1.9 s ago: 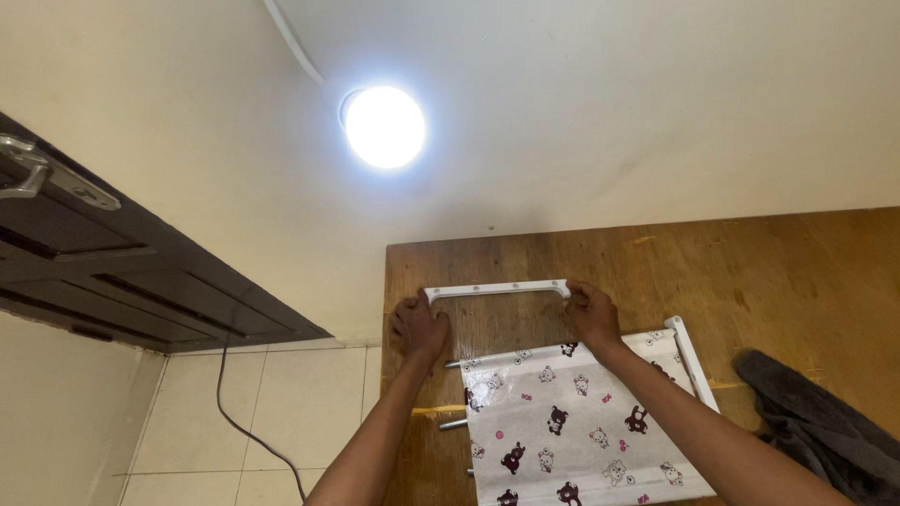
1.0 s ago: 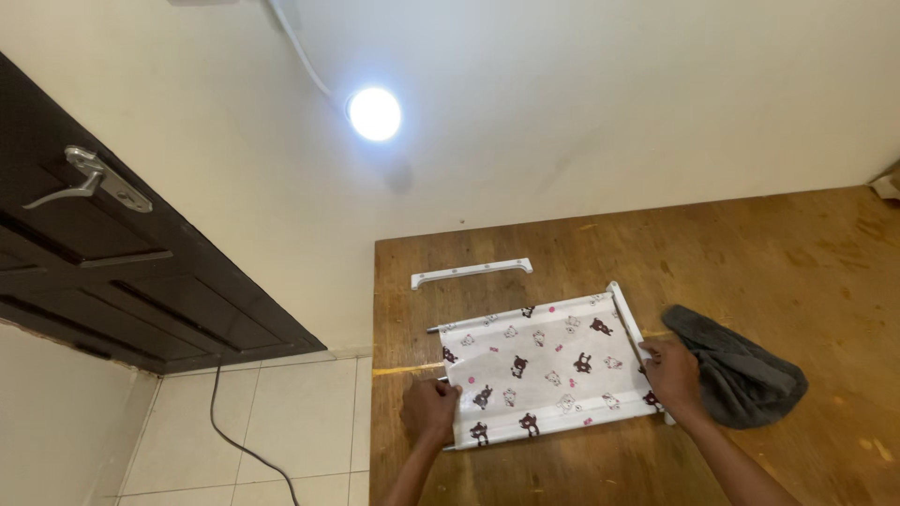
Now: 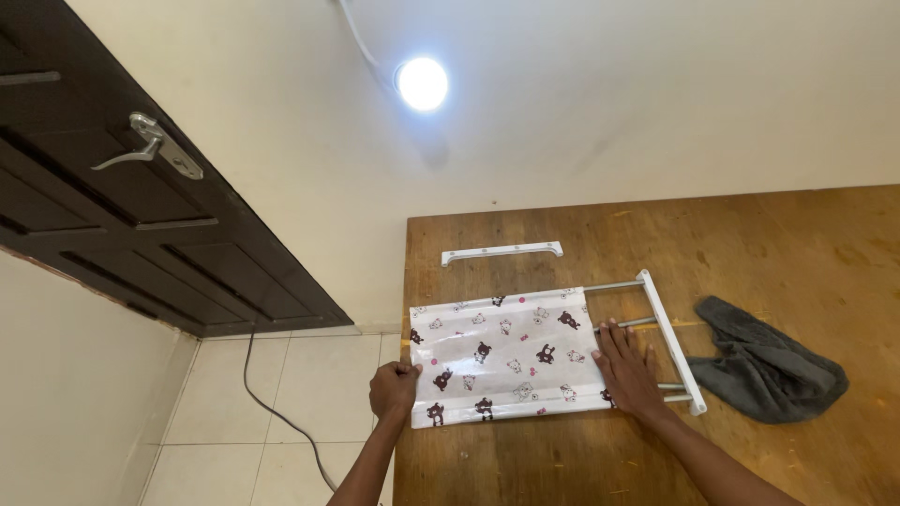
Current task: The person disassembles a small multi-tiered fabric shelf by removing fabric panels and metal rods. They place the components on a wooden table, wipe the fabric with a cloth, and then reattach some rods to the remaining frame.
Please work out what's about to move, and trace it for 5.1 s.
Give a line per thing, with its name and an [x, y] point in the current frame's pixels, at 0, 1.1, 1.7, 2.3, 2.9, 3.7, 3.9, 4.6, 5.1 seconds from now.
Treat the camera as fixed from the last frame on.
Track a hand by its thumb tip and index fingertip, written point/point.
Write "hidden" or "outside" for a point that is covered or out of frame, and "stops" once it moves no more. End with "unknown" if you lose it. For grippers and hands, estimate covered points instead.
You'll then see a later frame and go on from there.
bear-print fabric panel: [506, 357] [374, 371] [344, 291] [548, 312] [779, 233] [742, 252] [751, 249] stops
silver metal rod: [605, 288] [605, 288] [605, 288] [605, 288] [605, 288] [605, 288] [605, 288] [605, 288] [558, 292]
left hand: [419, 368]/[412, 378] [267, 370]/[265, 378] [310, 293]/[309, 297] [472, 266]/[471, 267] [695, 214]/[665, 205] [706, 299]/[687, 283] [720, 296]/[703, 276] [603, 310]/[595, 288] [576, 299]/[577, 287]
right hand: [596, 354]/[605, 325] [590, 358]/[604, 327] [546, 335]/[553, 302] [667, 323]/[661, 323] outside [860, 280]/[860, 280] [875, 278]/[880, 272] [725, 299]/[725, 278] [666, 315]/[665, 295]

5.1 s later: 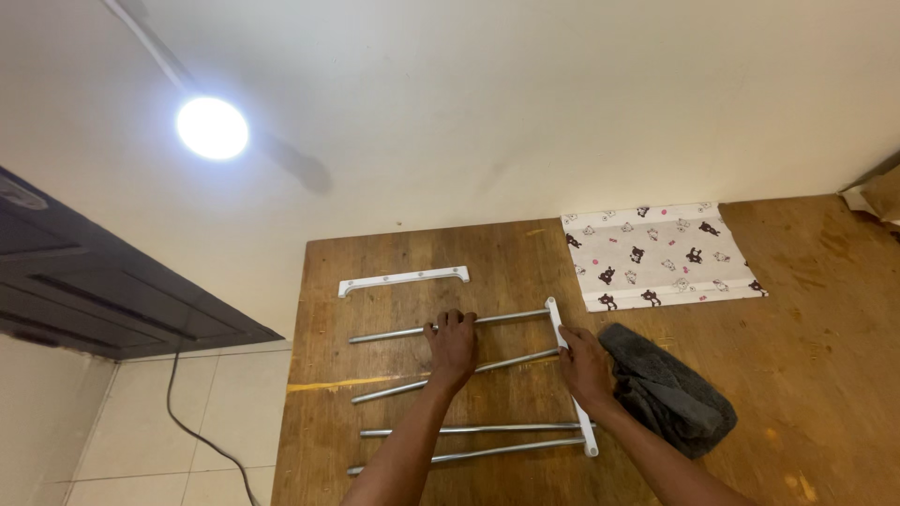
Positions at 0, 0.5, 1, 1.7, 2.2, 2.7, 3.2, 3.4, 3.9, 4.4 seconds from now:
silver metal rod: [450, 326] [448, 330] [449, 323] [413, 314] [416, 308] [419, 278] [409, 246] [413, 239] [409, 231] [409, 231]
left hand: [469, 334]/[472, 319] [469, 332]/[478, 325] [483, 323]/[483, 315] [447, 311]/[442, 310] [416, 309]/[432, 303] [320, 294]/[308, 284] [310, 253]/[319, 253] [323, 248]/[314, 247] [330, 262]/[305, 248] [394, 395]/[395, 382]
right hand: [561, 349]/[561, 326] [570, 348]/[559, 314] [571, 349]/[562, 312] [567, 351]/[559, 316] [531, 299]/[524, 290] [521, 266]/[525, 261] [501, 236]/[504, 239] [496, 234]/[496, 233] [512, 254]/[517, 236] [572, 363]/[573, 348]

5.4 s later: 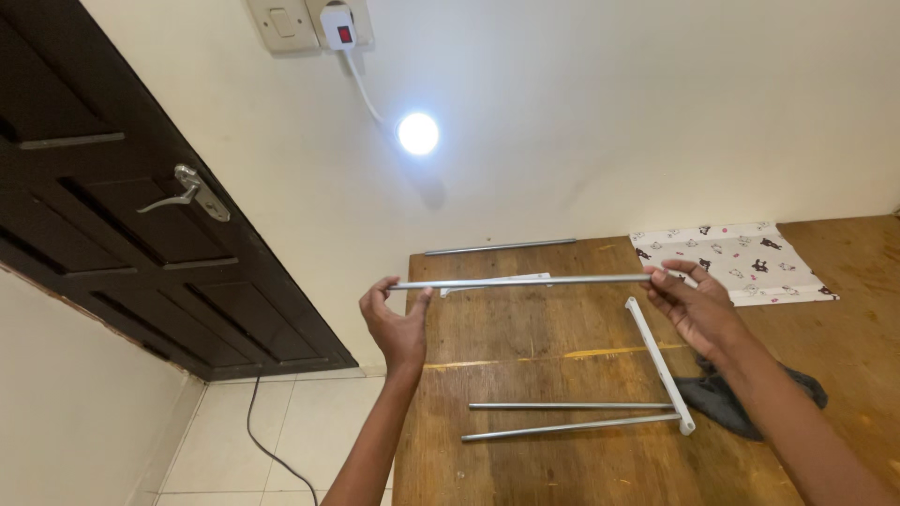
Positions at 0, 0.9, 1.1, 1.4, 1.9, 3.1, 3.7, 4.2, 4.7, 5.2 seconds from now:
silver metal rod: [527, 281] [518, 255] [512, 258] [507, 263] [502, 255] stops
silver metal rod: [571, 406] [571, 406] [571, 406] hidden hidden [575, 404] [550, 326] [553, 299] [505, 272] [505, 263]
left hand: [427, 289]/[400, 280] [414, 267]/[414, 263] [420, 268]/[421, 271] [430, 277]/[431, 272] [428, 270]/[422, 263] [477, 399]/[486, 395] [455, 329]/[461, 326] [454, 301]/[461, 298] [431, 278]/[407, 277] [431, 276]/[424, 270]
right hand: [663, 276]/[667, 265] [627, 249]/[626, 250] [606, 259]/[603, 254] [589, 262]/[590, 255] [595, 260]/[597, 249] [683, 417]/[682, 393] [691, 311]/[686, 314] [681, 294]/[673, 298] [608, 266]/[612, 265] [587, 263]/[587, 259]

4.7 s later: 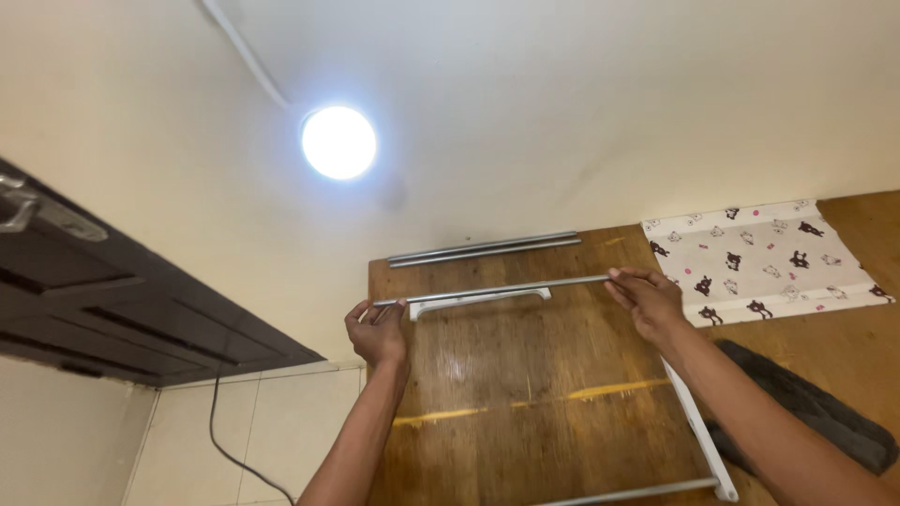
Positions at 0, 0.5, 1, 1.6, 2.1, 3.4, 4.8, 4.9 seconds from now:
white plastic end bracket: [695, 417] [695, 417] [695, 417] [691, 401] [687, 388] [654, 365] [651, 394] [651, 394]
silver metal rod: [495, 290] [494, 264] [496, 256] stops
silver metal rod: [612, 496] [612, 496] [612, 496] [612, 496] [599, 473] [524, 359] [511, 267] [509, 267]
left hand: [402, 303]/[372, 300] [406, 283]/[398, 275] [400, 298]/[373, 277] [509, 477]/[497, 464] [503, 480]/[504, 477] [440, 419]/[432, 424] [452, 280]/[455, 272] [450, 278]/[452, 270]
right hand: [621, 275]/[626, 273] [592, 260]/[591, 253] [612, 273]/[606, 258] [702, 418]/[703, 398] [706, 445]/[708, 427] [681, 415]/[676, 397] [586, 265]/[582, 253] [583, 265]/[580, 251]

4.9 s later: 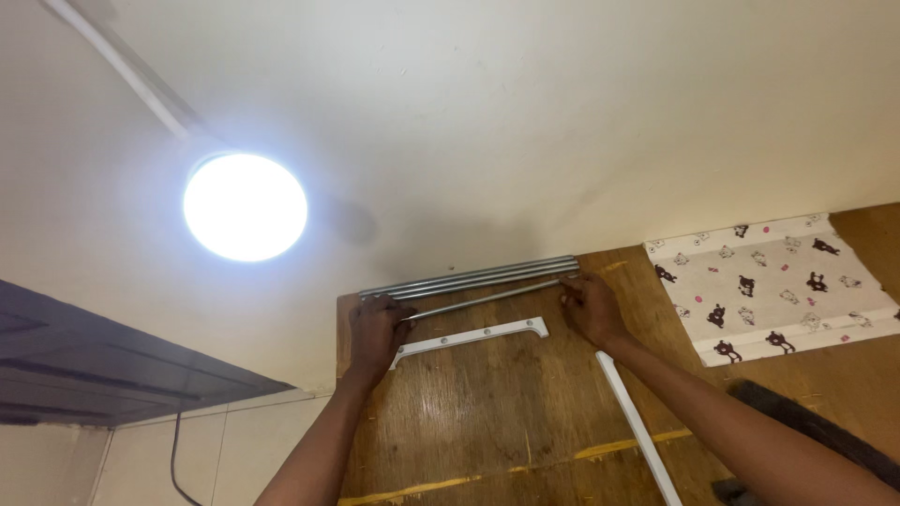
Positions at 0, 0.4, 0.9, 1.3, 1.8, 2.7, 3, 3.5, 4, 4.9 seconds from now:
white plastic end bracket: [640, 432] [640, 432] [640, 432] [640, 432] [611, 440] [480, 389] [482, 381] [482, 393] stops
left hand: [411, 322]/[414, 312] [382, 313]/[384, 315] [399, 362]/[391, 351] [417, 402]/[403, 368] [508, 479]/[492, 427] [397, 428]/[389, 416] [400, 414]/[392, 412] [389, 416]/[360, 398] outside unknown
right hand: [565, 297]/[560, 280] [562, 298]/[556, 277] [554, 335]/[542, 319] [598, 353]/[598, 333] [611, 454]/[612, 448] [579, 386]/[575, 376] [575, 377]/[572, 370] [582, 378]/[583, 362] outside/[747, 453] outside

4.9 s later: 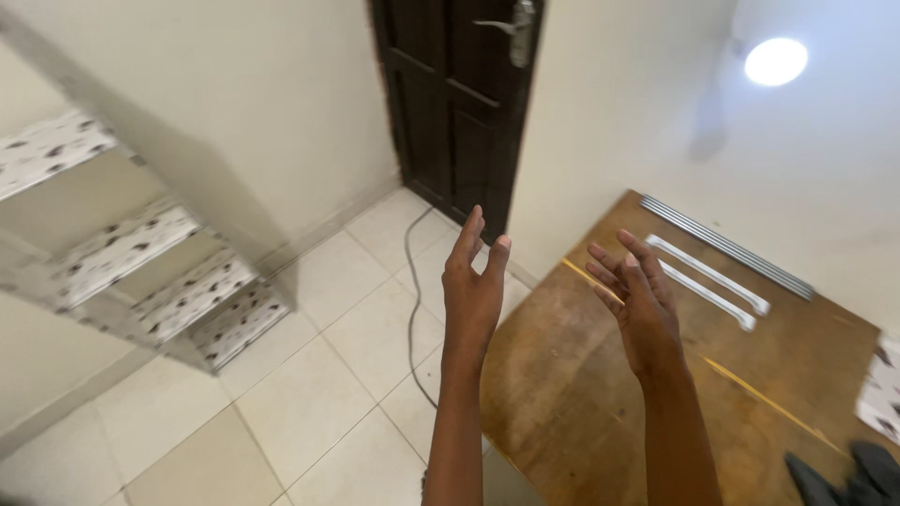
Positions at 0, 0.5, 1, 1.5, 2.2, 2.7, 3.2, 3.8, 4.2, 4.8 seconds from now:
bear-print fabric panel: hidden hidden outside outside outside outside outside [20, 77] outside outside
left hand: [505, 235]/[477, 206] [254, 261]/[228, 249] outside outside outside outside outside [8, 36]/[12, 37] outside outside
right hand: [631, 259]/[619, 235] [425, 229]/[425, 213] [196, 250]/[200, 231] outside/[3, 229] outside outside outside outside/[18, 31] outside outside

